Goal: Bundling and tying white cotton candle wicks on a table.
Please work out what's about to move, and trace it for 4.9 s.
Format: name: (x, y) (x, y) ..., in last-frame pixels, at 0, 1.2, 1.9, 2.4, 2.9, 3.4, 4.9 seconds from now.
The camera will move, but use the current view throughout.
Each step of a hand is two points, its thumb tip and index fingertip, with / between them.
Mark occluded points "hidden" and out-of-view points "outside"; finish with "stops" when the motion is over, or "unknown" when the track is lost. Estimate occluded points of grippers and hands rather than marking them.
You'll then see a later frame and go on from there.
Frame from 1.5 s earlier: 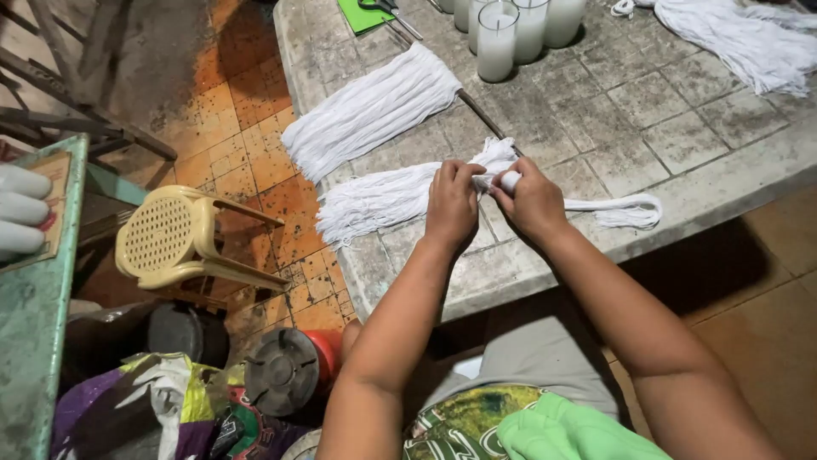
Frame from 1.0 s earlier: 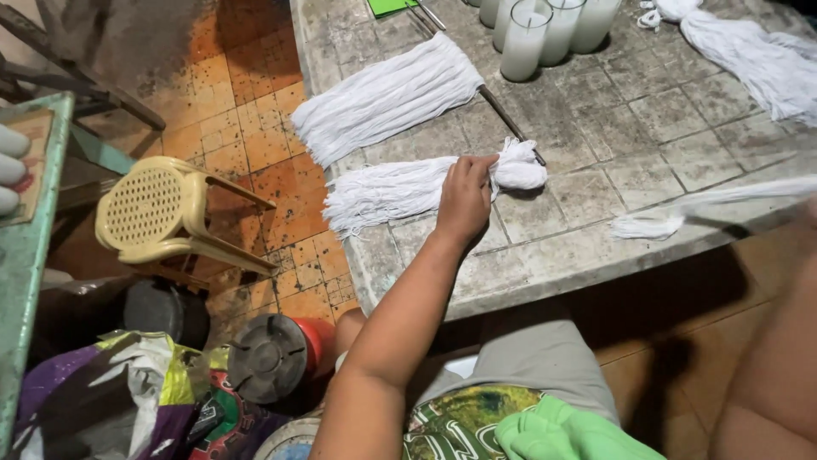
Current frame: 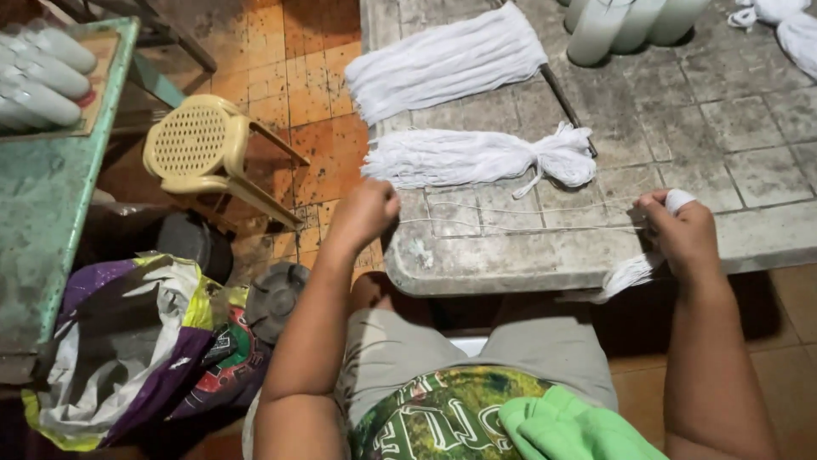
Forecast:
thin bunch of white cotton wicks: (642, 266) (650, 267) (675, 255) (566, 239) (549, 241) (566, 241) hidden
left hand: (392, 201)/(391, 218) (401, 219)/(397, 223) (406, 223)/(391, 223) (538, 229)/(547, 206) (536, 242)/(534, 231) (527, 222)/(523, 214) (545, 227)/(549, 212)
right hand: (644, 200)/(642, 206) (631, 209)/(635, 219) (676, 209)/(684, 217) (527, 230)/(533, 229) (536, 231)/(528, 235) (536, 231)/(539, 229) unknown

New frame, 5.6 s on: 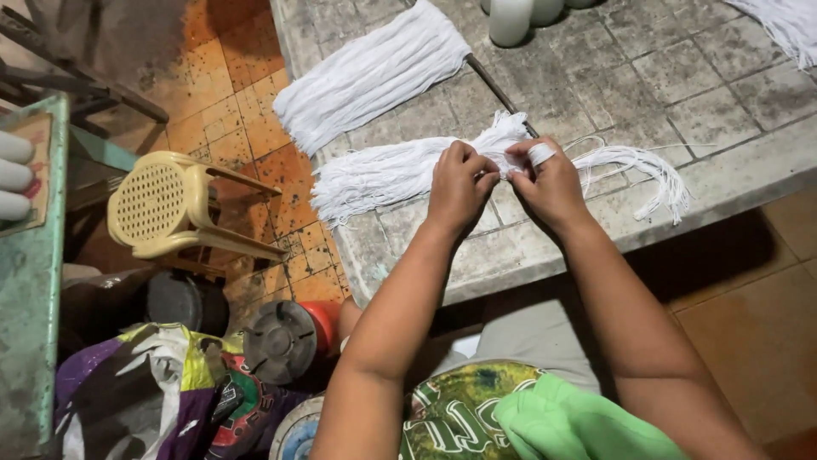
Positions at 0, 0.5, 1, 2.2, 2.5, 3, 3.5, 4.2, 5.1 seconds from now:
thin bunch of white cotton wicks: (613, 155) (605, 153) (605, 155) (601, 156) (601, 157) (622, 161) (607, 209) (591, 263) (604, 265)
left hand: (497, 174)/(491, 172) (493, 174)/(490, 169) (495, 175)/(489, 170) (496, 178)/(493, 171) (496, 175)/(491, 170) (484, 156)/(484, 142) (473, 158)/(482, 145) (370, 253)/(371, 257) (360, 279)/(356, 287)
right hand: (509, 177)/(509, 152) (503, 175)/(504, 163) (499, 182)/(503, 170) (497, 181)/(504, 175) (498, 183)/(505, 177) (540, 153)/(548, 147) unknown

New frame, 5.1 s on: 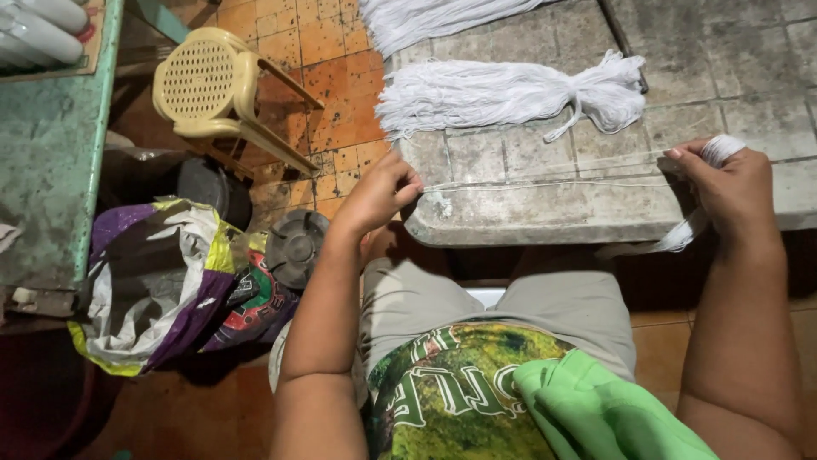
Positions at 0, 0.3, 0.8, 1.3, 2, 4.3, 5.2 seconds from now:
thin bunch of white cotton wicks: (683, 233) (683, 234) (713, 218) (585, 217) (557, 249) (772, 155) (742, 113)
left hand: (419, 186)/(412, 193) (420, 190)/(412, 196) (415, 190)/(411, 189) (580, 210)/(585, 174) (581, 223)/(582, 212) (601, 91)/(612, 83) (587, 108)/(600, 89)
right hand: (670, 153)/(673, 154) (662, 158)/(667, 156) (762, 152)/(766, 157) (556, 207)/(564, 202) (557, 198)/(541, 202) (684, 105)/(684, 91) (698, 118)/(703, 113)

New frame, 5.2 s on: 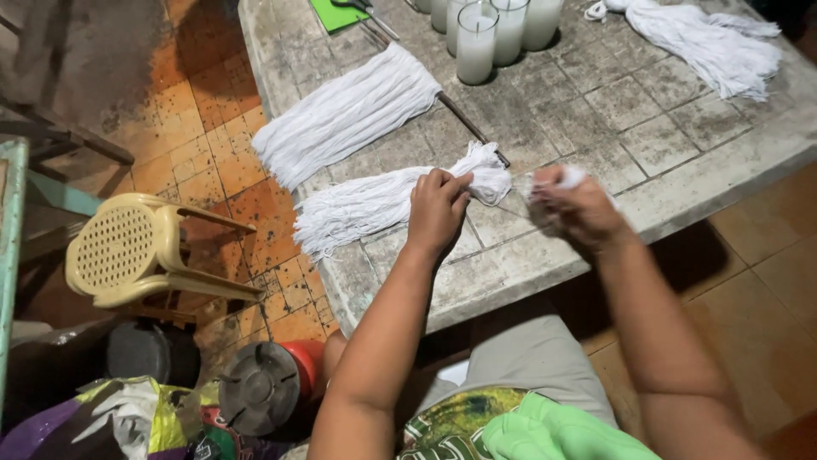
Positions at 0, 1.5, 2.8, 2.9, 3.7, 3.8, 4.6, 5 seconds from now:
thin bunch of white cotton wicks: (572, 179) (572, 244) (569, 244) (568, 245) (610, 224) (604, 224) (557, 220) (555, 210)
left hand: (466, 197)/(470, 180) (358, 258)/(358, 255) (375, 265)/(373, 271) (380, 267)/(376, 273) (387, 262)/(376, 242) (387, 266)/(376, 244) (435, 145)/(436, 142) (422, 147)/(423, 146)
right hand: (545, 189)/(547, 185) (569, 183)/(574, 185) (584, 185)/(591, 180) (583, 185)/(589, 181) (645, 164)/(652, 167) (638, 154)/(648, 156) (436, 133)/(441, 130) (430, 134)/(431, 138)

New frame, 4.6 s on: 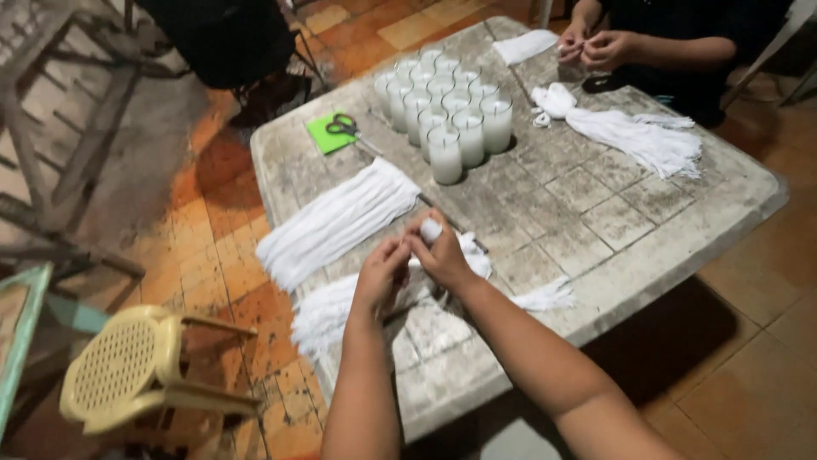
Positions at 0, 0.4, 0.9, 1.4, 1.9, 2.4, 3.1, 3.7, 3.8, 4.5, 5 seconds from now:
thin bunch of white cotton wicks: (523, 300) (519, 291) (532, 302) (525, 303) (521, 305) (518, 307) (431, 285) (426, 266) (425, 257) (420, 252) (582, 253)
left hand: (409, 243)/(411, 240) (398, 245)/(399, 244) (424, 261)/(420, 254) (399, 249)/(393, 249) (406, 256)/(402, 256) (400, 250)/(400, 249) (405, 251)/(403, 245) (413, 255)/(416, 258) (413, 257)/(414, 254) (354, 257)/(355, 260) (421, 261)/(417, 263)
right hand: (407, 234)/(411, 231) (401, 235)/(403, 238) (403, 257)/(403, 258) (409, 247)/(408, 249) (411, 245)/(409, 249) (408, 249)/(407, 243) (428, 231)/(424, 245) (418, 251)/(410, 215) (441, 233)/(413, 212) (501, 193)/(488, 203) (672, 175)/(656, 183)

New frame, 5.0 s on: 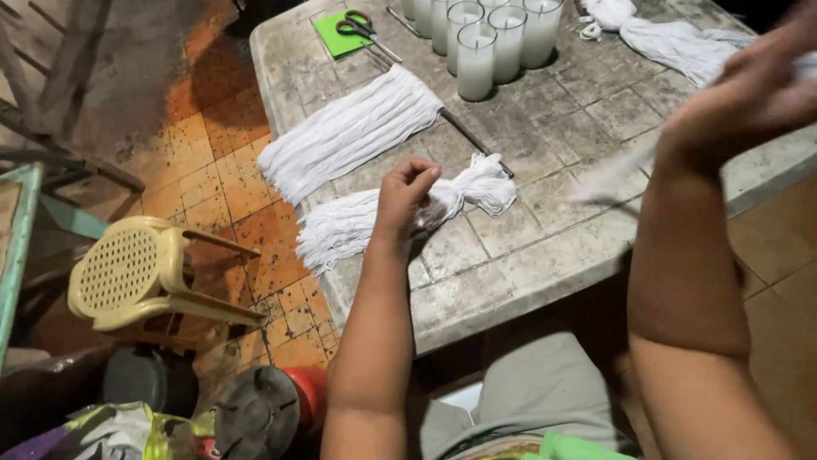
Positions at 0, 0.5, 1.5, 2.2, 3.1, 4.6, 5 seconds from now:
thin bunch of white cotton wicks: (632, 164) (620, 215) (789, 20) (489, 239) stops
left hand: (437, 171)/(433, 173) (453, 186)/(449, 182) (442, 178)/(441, 182) (448, 171)/(451, 171) (441, 177)/(452, 173) stops
right hand: (777, 58)/(751, 71) (497, 199)/(498, 190) (731, 8)/(727, 33) (445, 165)/(452, 168) (451, 159)/(454, 161) stops

